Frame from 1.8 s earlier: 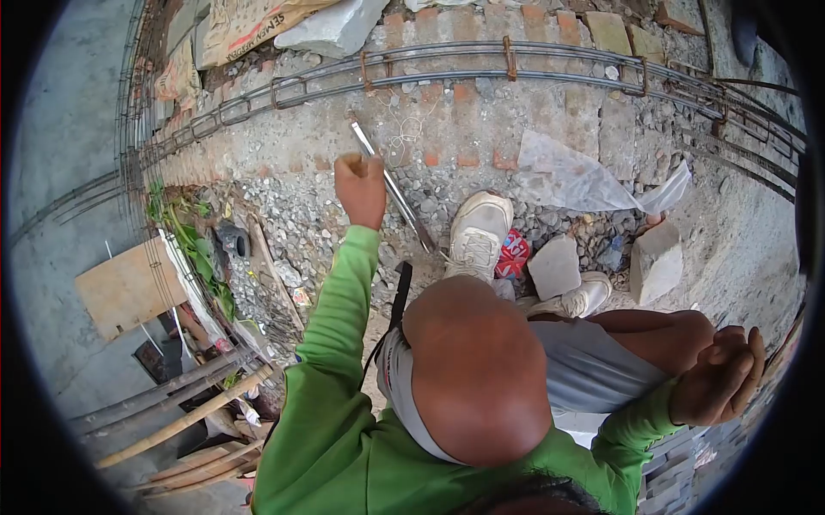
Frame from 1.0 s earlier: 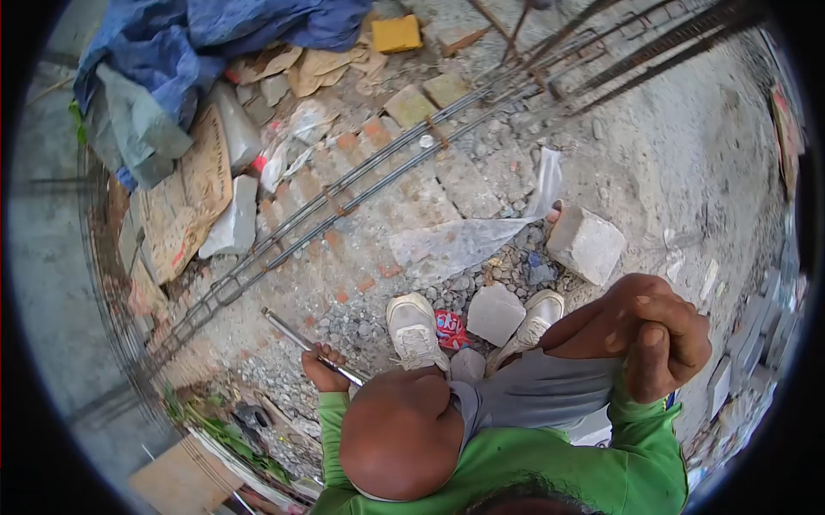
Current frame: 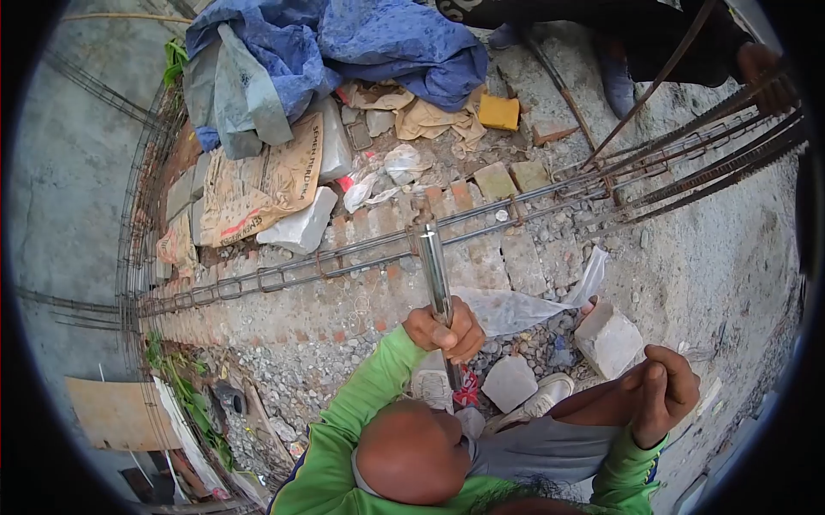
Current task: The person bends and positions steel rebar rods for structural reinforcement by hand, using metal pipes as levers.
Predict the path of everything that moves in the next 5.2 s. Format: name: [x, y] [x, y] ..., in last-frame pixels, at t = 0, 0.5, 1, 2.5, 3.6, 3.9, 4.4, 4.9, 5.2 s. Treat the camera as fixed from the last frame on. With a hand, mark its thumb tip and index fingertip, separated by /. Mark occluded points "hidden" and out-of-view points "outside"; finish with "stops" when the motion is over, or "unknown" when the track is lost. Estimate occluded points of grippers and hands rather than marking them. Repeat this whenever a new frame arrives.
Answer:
chrome pipe bending tool with rusty tip: [440, 296] [530, 293] [567, 258] [629, 240] [542, 268] [472, 296] [470, 304] stops
left hand: [444, 342]/[444, 344] [527, 335]/[586, 321] [580, 255]/[582, 250] [637, 247]/[635, 258] [548, 286]/[562, 273] [487, 302]/[489, 295] [409, 257]/[412, 244] [396, 219]/[390, 231] [395, 219]/[388, 230]
right hand: [657, 366]/[650, 350] [527, 363]/[555, 317] [577, 327]/[592, 312] [634, 302]/[650, 286] [580, 325]/[586, 311] [499, 340]/[502, 320] [513, 335]/[515, 313] [544, 341]/[554, 327] [554, 356]/[560, 344]

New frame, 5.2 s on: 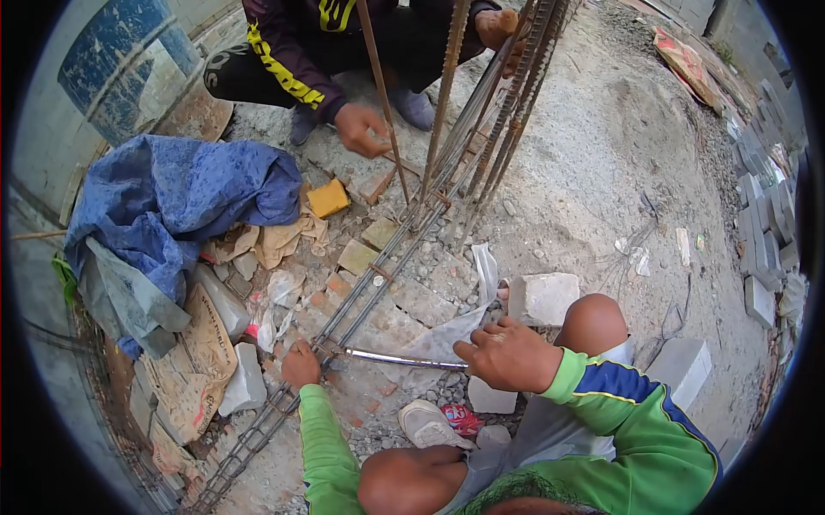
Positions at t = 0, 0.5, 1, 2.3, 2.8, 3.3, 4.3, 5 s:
rusty bending bar with grey handle: [401, 164] [401, 164] [401, 164] [401, 164] [401, 164] [401, 164] [401, 164] [383, 136]
left hand: [300, 339]/[303, 349] [299, 340]/[302, 348] [299, 339]/[300, 347] [298, 339]/[301, 347] [299, 340]/[300, 346] [299, 340]/[300, 347] [358, 280]/[348, 281] [362, 274]/[361, 290]
right hand: [475, 363]/[472, 350] [470, 369]/[468, 355] [460, 380]/[444, 360] [454, 385]/[441, 365] [458, 386]/[442, 366] [457, 384]/[442, 366] [332, 265]/[328, 242] [325, 122]/[334, 120]

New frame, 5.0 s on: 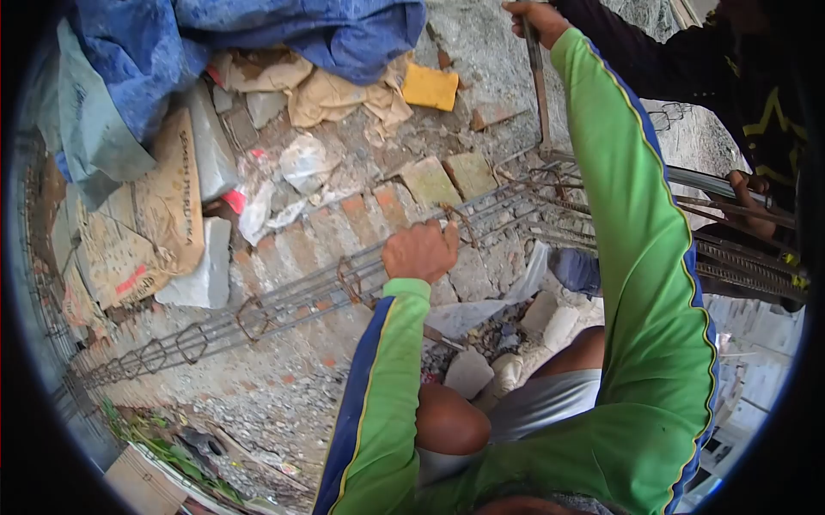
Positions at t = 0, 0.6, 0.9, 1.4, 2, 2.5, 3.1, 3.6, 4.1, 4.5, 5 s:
rusty bending bar with grey handle: [538, 75] [554, 105] [566, 116] [566, 95] [575, 89] stops
right hand: [498, 10]/[506, 16] [549, 13]/[569, 23] [581, 24]/[589, 38] [561, 27]/[572, 30] [515, 339]/[509, 326] [544, 376]/[548, 357] [555, 388]/[559, 376] [540, 384]/[539, 364] [534, 382]/[532, 360] stops

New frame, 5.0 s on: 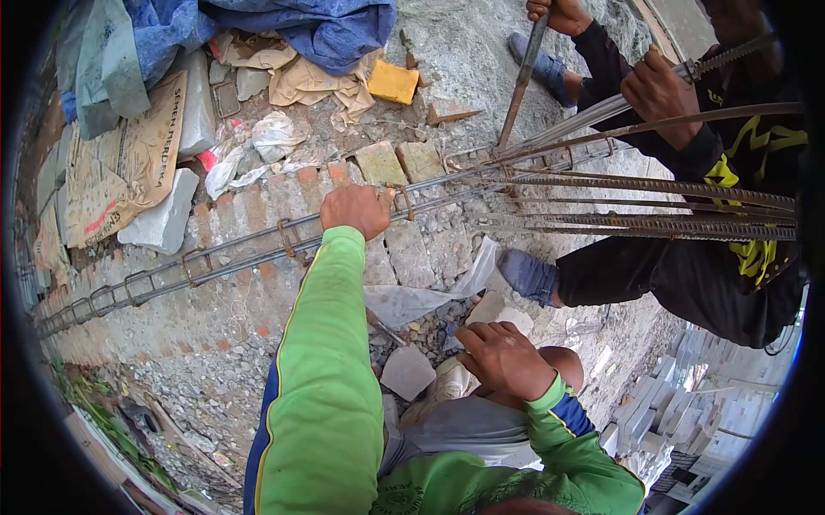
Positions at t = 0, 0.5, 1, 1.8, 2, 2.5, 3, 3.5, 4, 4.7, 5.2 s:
right hand: [465, 360]/[462, 335] [468, 355]/[467, 339] [469, 355]/[466, 336] [510, 357]/[506, 338] [638, 495]/[656, 503] unknown

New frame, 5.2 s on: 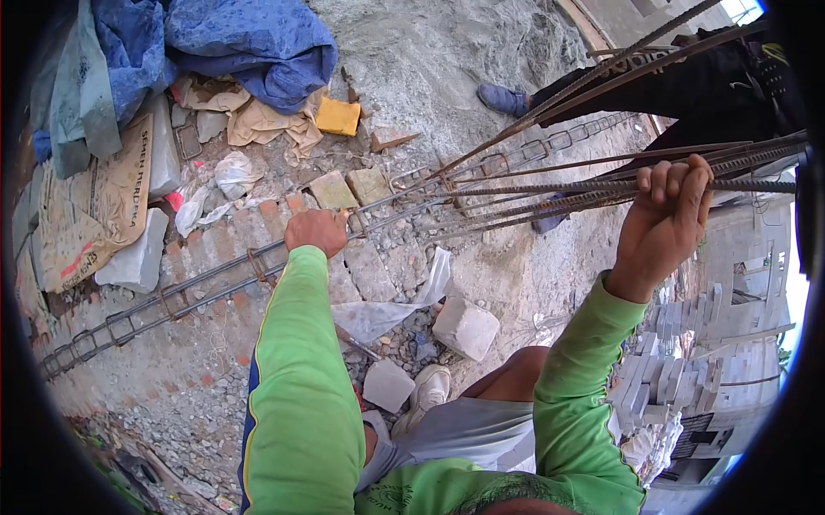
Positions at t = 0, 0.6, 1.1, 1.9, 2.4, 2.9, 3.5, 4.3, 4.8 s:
left hand: [344, 214]/[326, 227] [358, 241]/[348, 205] [332, 239]/[343, 202] [333, 241]/[348, 207] [335, 244]/[347, 208] stops
right hand: [705, 169]/[695, 144] [696, 141]/[685, 130] [697, 157]/[687, 144] [694, 193]/[686, 169] [660, 185]/[672, 147] [616, 205]/[631, 172] [448, 383]/[442, 366] [464, 374]/[461, 354] [463, 375]/[457, 356]

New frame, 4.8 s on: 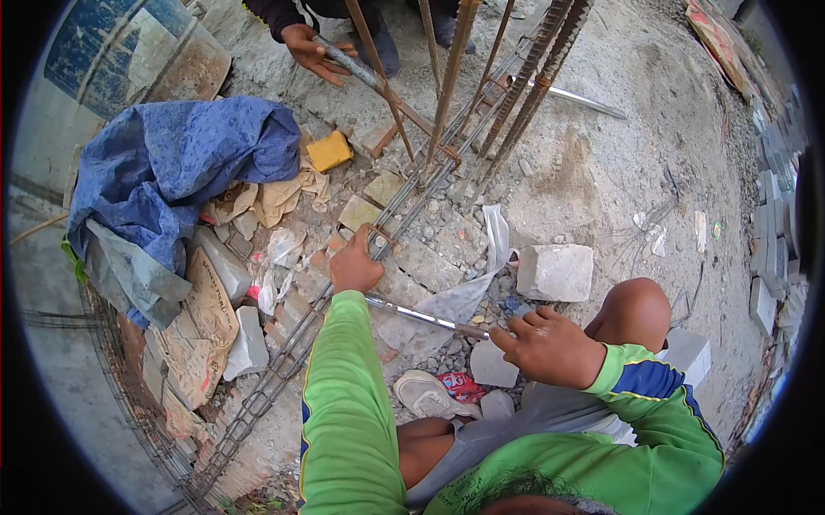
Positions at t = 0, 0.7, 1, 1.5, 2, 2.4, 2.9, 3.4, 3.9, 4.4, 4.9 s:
right hand: [516, 351]/[501, 332] [513, 352]/[497, 332] [514, 334]/[505, 323] [509, 356]/[509, 333] [521, 352]/[518, 333] [521, 343]/[513, 328] [514, 342]/[504, 325] [513, 343]/[504, 324] [513, 352]/[506, 335] stops

